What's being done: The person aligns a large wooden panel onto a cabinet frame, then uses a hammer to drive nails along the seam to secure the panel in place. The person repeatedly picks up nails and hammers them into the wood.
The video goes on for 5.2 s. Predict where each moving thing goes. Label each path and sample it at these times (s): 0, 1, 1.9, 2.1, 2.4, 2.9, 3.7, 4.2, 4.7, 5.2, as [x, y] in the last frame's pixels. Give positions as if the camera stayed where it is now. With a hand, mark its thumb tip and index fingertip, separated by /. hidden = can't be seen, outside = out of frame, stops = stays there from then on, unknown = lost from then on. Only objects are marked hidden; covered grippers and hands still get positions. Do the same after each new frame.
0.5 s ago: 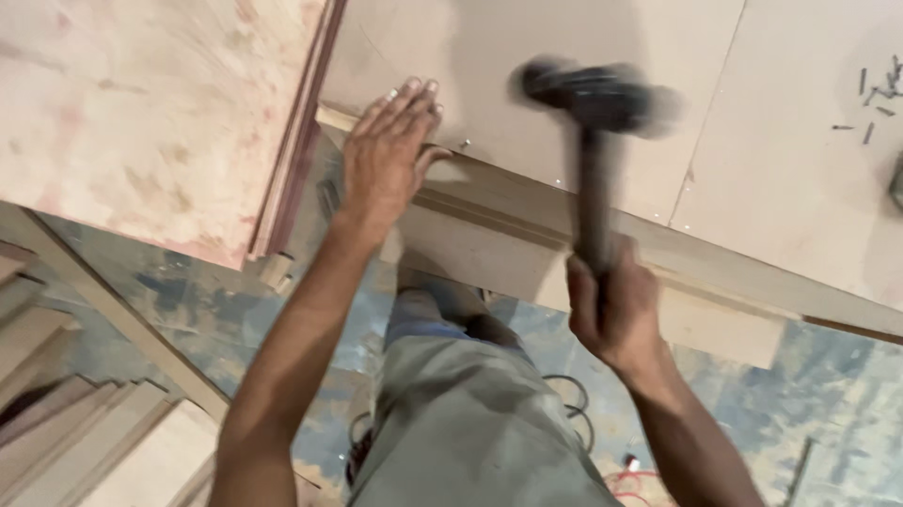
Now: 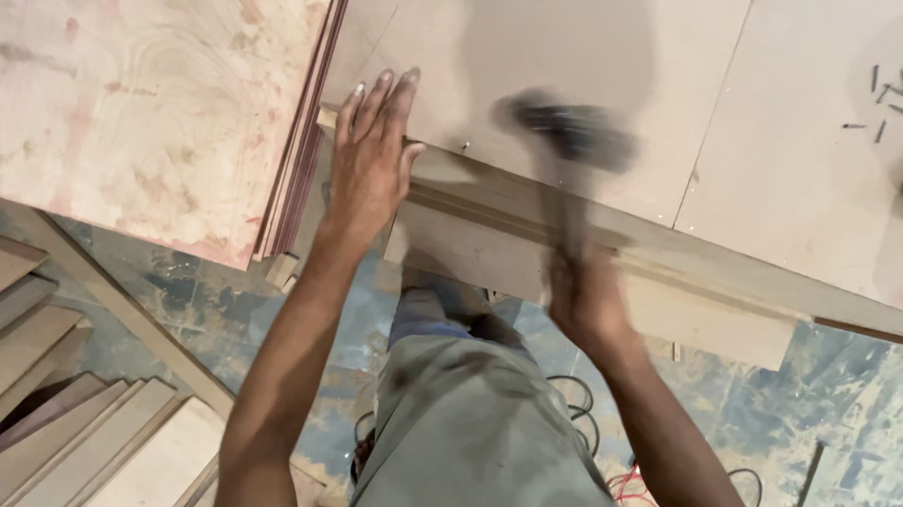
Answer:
ball-peen hammer with wooden handle: [569, 197] [522, 202] [566, 210] [610, 240] [689, 274] [788, 282] outside outside [812, 163] [582, 63]
small metal nail: hidden hidden hidden hidden hidden hidden hidden [782, 122] [437, 154] [408, 63]
left hand: [421, 143]/[410, 84] [452, 247]/[450, 224] [409, 152]/[434, 101] [430, 160]/[462, 115] [523, 188]/[557, 158] [678, 246]/[718, 194] [815, 90]/[860, 55] [784, 127]/[792, 121] [447, 157]/[450, 143] [428, 72]/[427, 66]
right hand: [553, 266]/[566, 259] [539, 264]/[552, 256] [560, 256]/[572, 263] [593, 282]/[596, 291] [655, 309]/[650, 318] [742, 308]/[727, 313] [874, 203]/[843, 217] [863, 201]/[837, 221] [765, 183]/[750, 193] [567, 103]/[566, 118]

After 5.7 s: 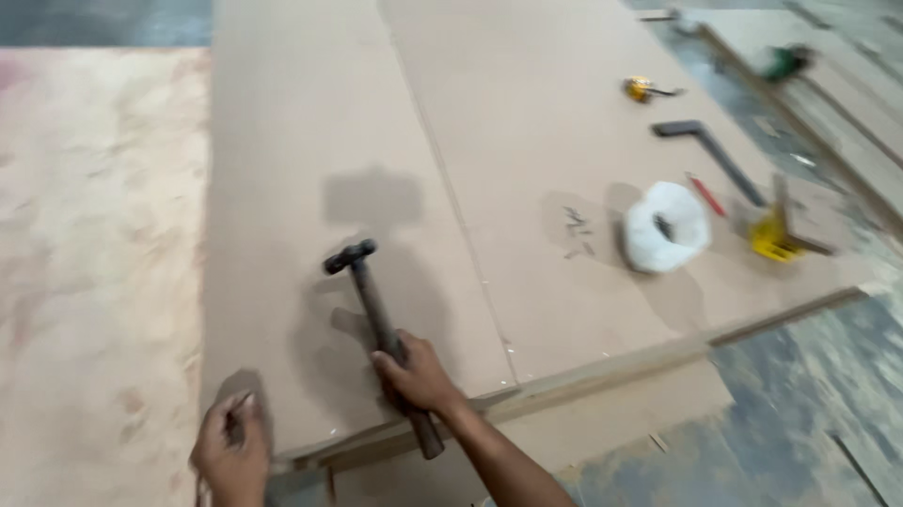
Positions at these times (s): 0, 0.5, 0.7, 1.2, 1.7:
ball-peen hammer with wooden handle: [378, 324] [396, 308] [390, 308] [388, 312] [389, 317]
small metal nail: [237, 415] [260, 394] [245, 391] [177, 450] [208, 456]
left hand: [247, 401]/[243, 399] [269, 379]/[258, 369] [260, 392]/[254, 390] [195, 443]/[196, 435] [211, 460]/[207, 451]
right hand: [379, 356]/[386, 357] [393, 344]/[397, 348] [387, 345]/[388, 348] stops

